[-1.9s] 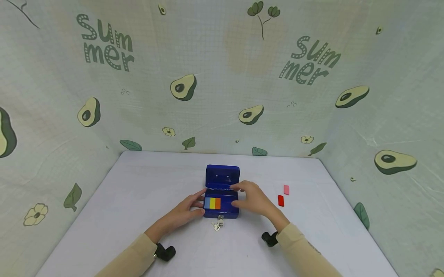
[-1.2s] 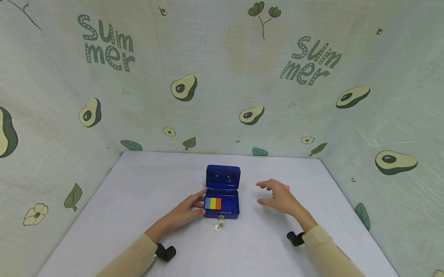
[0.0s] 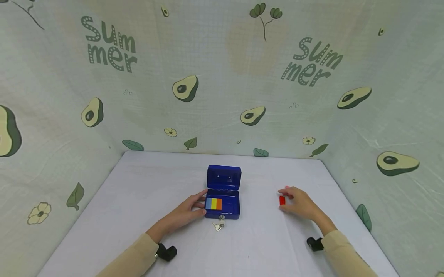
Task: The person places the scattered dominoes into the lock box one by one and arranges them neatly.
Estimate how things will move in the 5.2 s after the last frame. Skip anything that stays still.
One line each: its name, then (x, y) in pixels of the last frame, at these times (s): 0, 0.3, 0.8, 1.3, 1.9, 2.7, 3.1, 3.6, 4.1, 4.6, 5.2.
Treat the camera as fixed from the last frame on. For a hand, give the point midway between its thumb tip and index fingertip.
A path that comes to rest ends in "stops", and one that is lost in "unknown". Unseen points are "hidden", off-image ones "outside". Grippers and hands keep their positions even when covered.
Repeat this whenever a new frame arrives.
red domino: (282, 201) (282, 201) (283, 201) (283, 201) (283, 202) (278, 200) (275, 199) (270, 197) (268, 197) (264, 197) (256, 197)
right hand: (282, 203) (283, 203) (284, 204) (285, 205) (285, 205) (280, 203) (277, 202) (271, 200) (269, 200) (266, 201) (257, 199)

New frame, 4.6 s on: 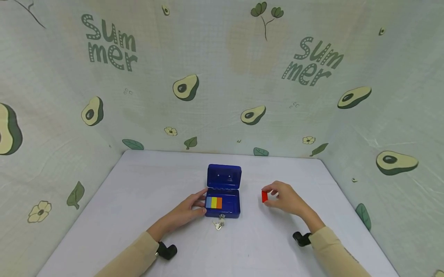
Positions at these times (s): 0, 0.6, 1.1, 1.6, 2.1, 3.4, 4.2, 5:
red domino: (264, 196) (256, 196) (246, 195) (237, 195) (232, 197) (227, 201) stops
right hand: (266, 200) (257, 199) (246, 199) (237, 199) (232, 200) (226, 204) stops

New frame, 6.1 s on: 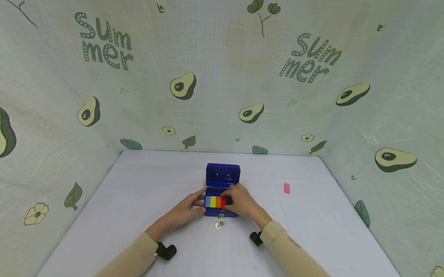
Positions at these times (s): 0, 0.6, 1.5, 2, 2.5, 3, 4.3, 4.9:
right hand: (222, 206) (223, 205) (238, 199) (260, 195) (275, 189) (285, 189) (289, 191) (284, 188)

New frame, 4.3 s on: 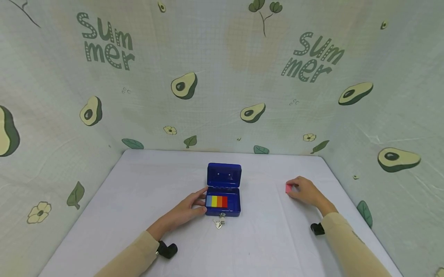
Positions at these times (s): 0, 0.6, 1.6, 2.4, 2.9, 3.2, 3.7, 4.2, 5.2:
pink domino: (289, 189) (283, 187) (263, 184) (246, 188) (238, 192) (233, 194) (231, 196) (231, 198) (230, 201)
right hand: (290, 191) (285, 189) (265, 186) (248, 191) (238, 195) (234, 197) (231, 200) (231, 200) (230, 204)

